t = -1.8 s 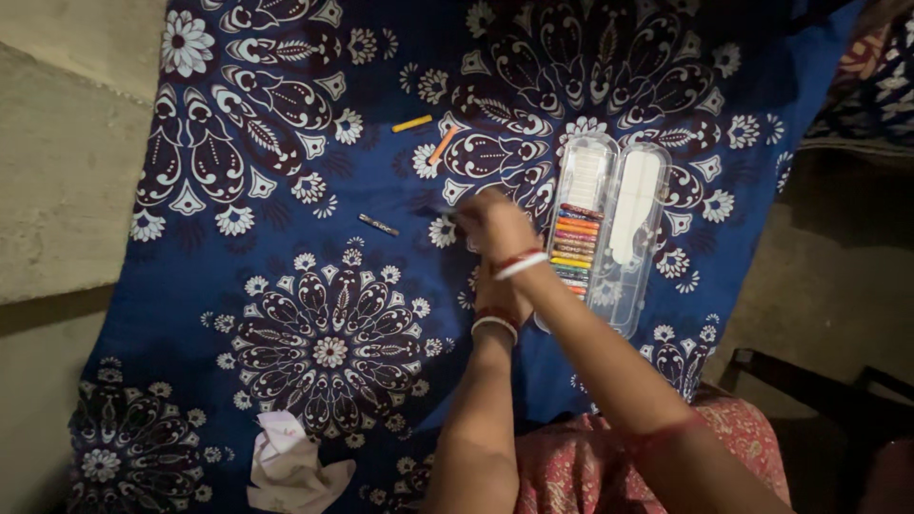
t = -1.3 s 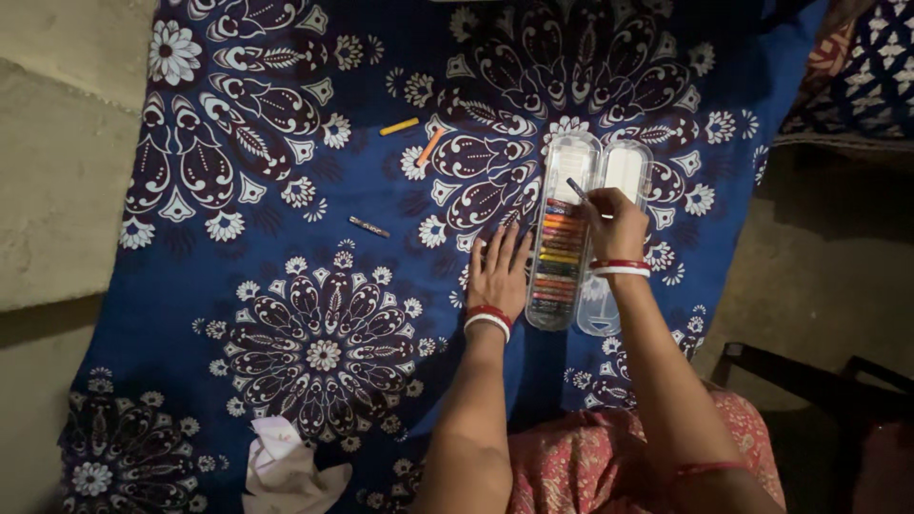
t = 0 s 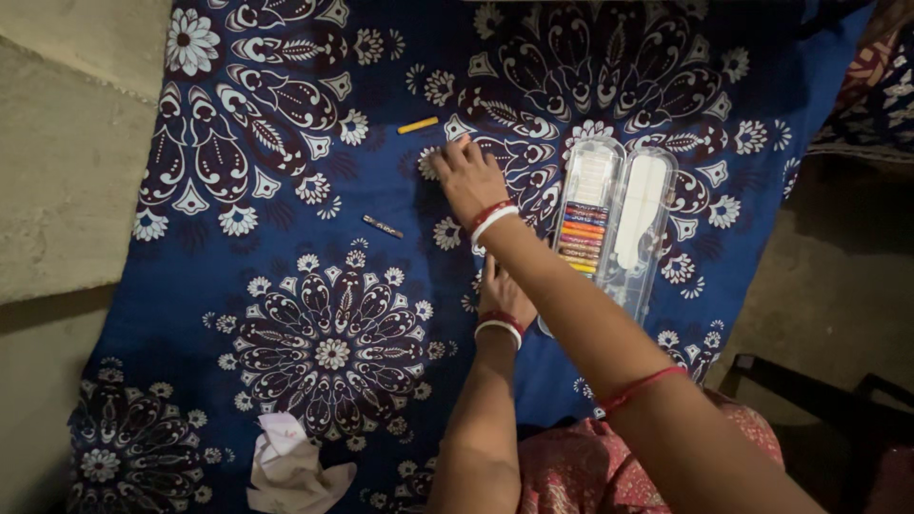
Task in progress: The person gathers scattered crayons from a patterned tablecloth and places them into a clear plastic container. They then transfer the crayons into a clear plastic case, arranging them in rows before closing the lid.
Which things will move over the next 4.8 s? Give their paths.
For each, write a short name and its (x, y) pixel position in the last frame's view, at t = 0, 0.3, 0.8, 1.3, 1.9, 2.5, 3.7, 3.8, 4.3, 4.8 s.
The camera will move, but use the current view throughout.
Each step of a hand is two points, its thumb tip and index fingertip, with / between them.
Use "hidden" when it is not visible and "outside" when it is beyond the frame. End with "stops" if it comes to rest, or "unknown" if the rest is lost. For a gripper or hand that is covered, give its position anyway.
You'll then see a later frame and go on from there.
orange crayon: (454, 146) (510, 165) (599, 197) (590, 194) (585, 195) (585, 195) (585, 195) (585, 195) hidden hidden
yellow crayon: (417, 126) (417, 126) (417, 126) (417, 126) (412, 121) (587, 185) stops
black crayon: (383, 227) (383, 227) (383, 227) (383, 227) (383, 227) (383, 227) (453, 201) (518, 189) (586, 171) (584, 177)
right hand: (451, 176)/(434, 155) (480, 203)/(468, 190) (613, 197)/(620, 193) (604, 194)/(598, 184) (430, 141)/(412, 124) (605, 191)/(600, 181) (462, 217)/(461, 204) (521, 197)/(522, 187) (581, 173)/(591, 169) (605, 197)/(588, 179)

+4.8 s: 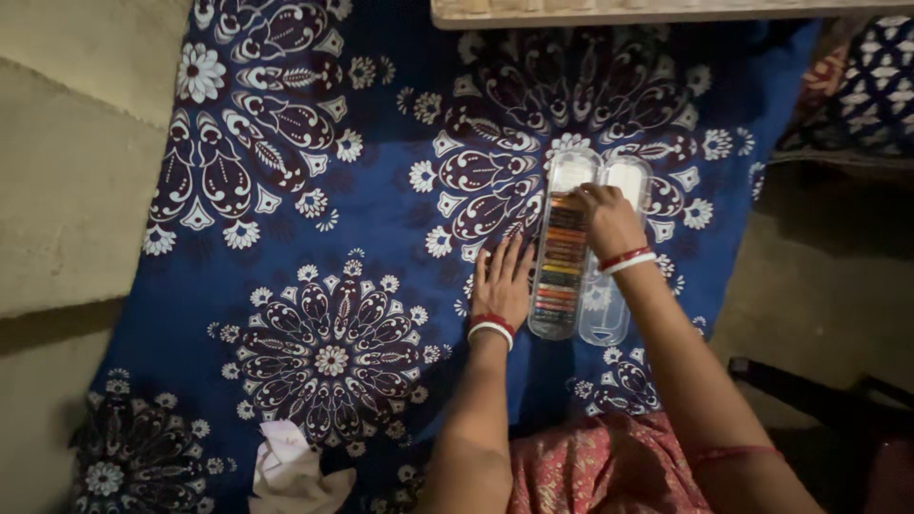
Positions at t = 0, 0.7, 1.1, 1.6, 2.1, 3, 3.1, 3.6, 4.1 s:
left hand: (526, 276)/(530, 243) (578, 216)/(550, 177) (558, 225)/(536, 184) (713, 305)/(685, 253) outside unknown
right hand: (588, 212)/(572, 196) (680, 314)/(682, 279) (727, 321)/(731, 293) (830, 388)/(826, 359) outside outside outside unknown

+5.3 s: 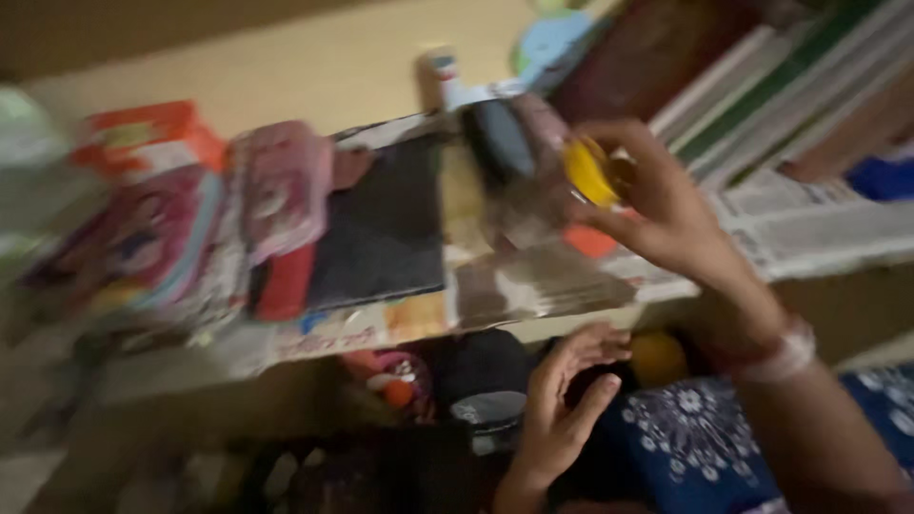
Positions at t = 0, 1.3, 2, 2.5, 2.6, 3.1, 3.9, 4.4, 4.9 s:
clear plastic jar: (543, 200) outside outside outside outside outside outside stops
yellow jar lid: (588, 171) outside outside outside stops
left hand: (612, 374)/(603, 329) outside outside outside outside outside outside outside outside

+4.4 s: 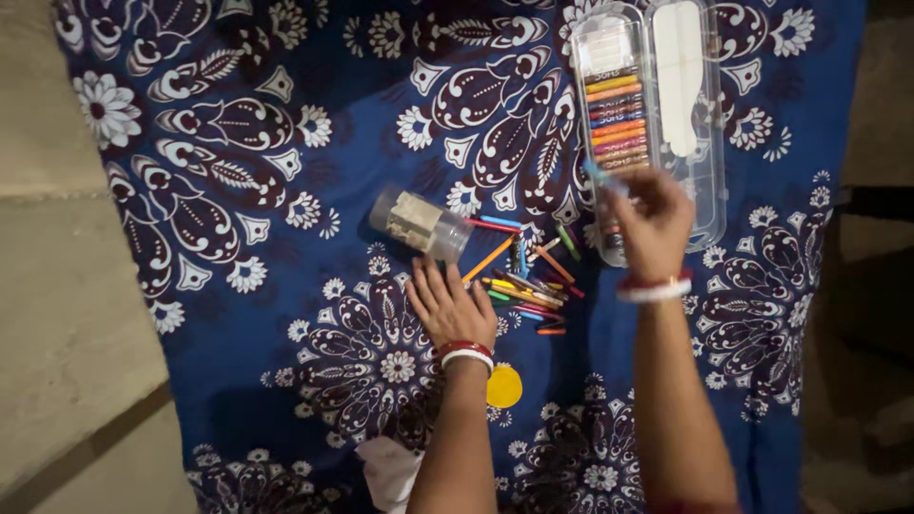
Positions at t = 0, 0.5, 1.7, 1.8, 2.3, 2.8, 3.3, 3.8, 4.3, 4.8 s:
light blue crayon: (601, 176) (603, 62) stops
dark wrapped crayon: (533, 246) (533, 246) (538, 226) (566, 189) (603, 51) hidden hidden hidden hidden hidden
right hand: (612, 190)/(616, 178) (631, 65)/(619, 53) (540, 212)/(544, 200) (569, 173)/(572, 166) (619, 54)/(604, 43) (568, 224)/(563, 211) (546, 284)/(554, 274) (633, 48)/(630, 34) (633, 54)/(626, 41) (557, 298)/(554, 283)

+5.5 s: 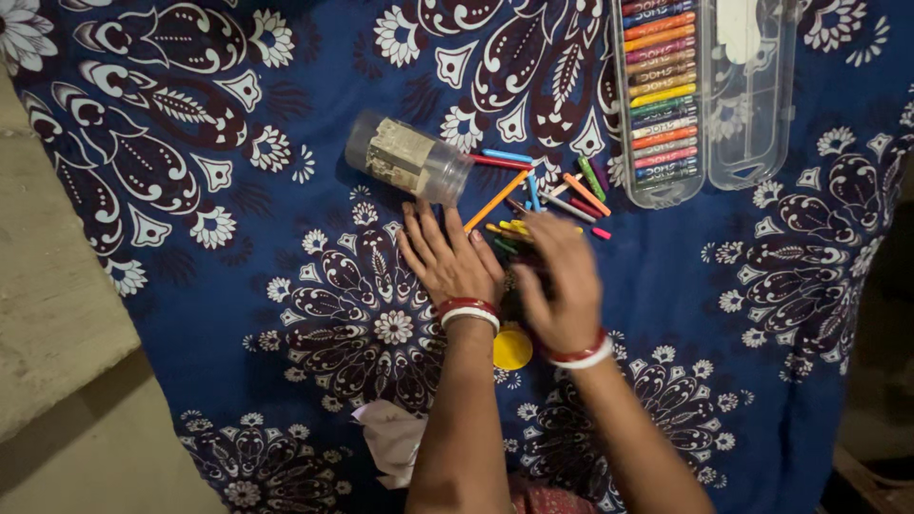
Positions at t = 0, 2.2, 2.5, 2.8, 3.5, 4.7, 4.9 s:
clear plastic jar: (408, 158) (408, 158) (408, 158) (408, 158) (408, 158) (428, 403) (415, 402)
bunch of yellow, pink and mixed colored pencils: (520, 236) (520, 236) (520, 236) (520, 236) (520, 236) (564, 319) (504, 353)
left hand: (471, 232)/(445, 201) (477, 236)/(446, 192) (476, 234)/(443, 189) (470, 237)/(440, 194) (354, 198)/(380, 160) (467, 330)/(411, 308) (472, 331)/(409, 308)
right hand: (516, 264)/(531, 222) outside (603, 108)/(590, 96) (561, 171)/(555, 143) (569, 344)/(647, 297) (581, 311)/(558, 307) (545, 350)/(504, 352)

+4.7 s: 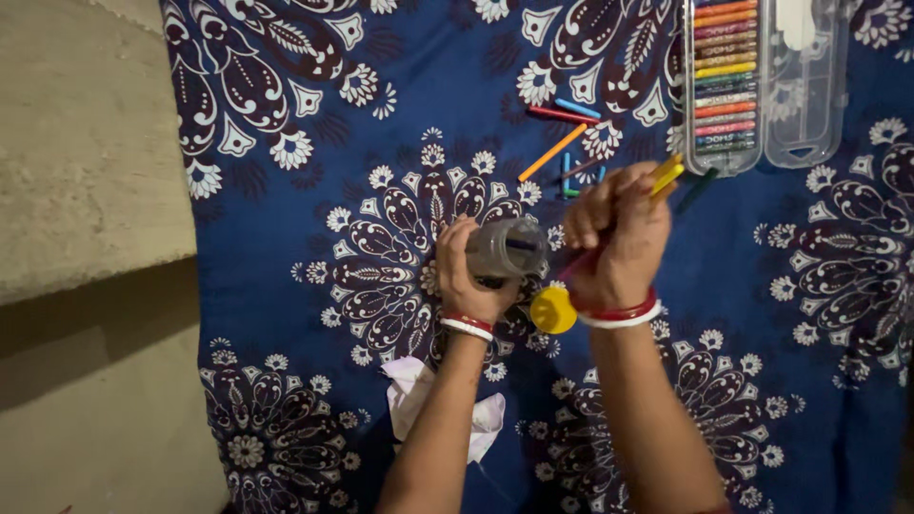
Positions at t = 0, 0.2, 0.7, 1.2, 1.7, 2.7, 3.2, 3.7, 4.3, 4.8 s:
clear plastic jar: (504, 248) (500, 252) (501, 254) (507, 252) (519, 252) stops
bunch of yellow, pink and mixed colored pencils: (628, 214) (573, 235) (508, 253) (513, 251) (529, 254) hidden hidden hidden hidden hidden
bunch of orange, red and blue pencils: (563, 138) (563, 138) (563, 138) (574, 205) (608, 223) (528, 252) stops
bunch of short green, pink and orange pencils: hidden (633, 193) (633, 193) (633, 193) (633, 193) (633, 193) (634, 210) (671, 162) hidden hidden
short purple crayon: (608, 168) (608, 168) (608, 168) (608, 168) (608, 168) (608, 168) (608, 168) (608, 168) (590, 171) (568, 247)
right hand: (655, 182)/(626, 195) (622, 203)/(574, 225) (621, 137)/(592, 138) (539, 214)/(554, 190) (580, 216)/(607, 223) (659, 190)/(683, 168) (601, 213)/(617, 213) (698, 176)/(667, 191) (651, 162)/(610, 183) (567, 244)/(576, 219)

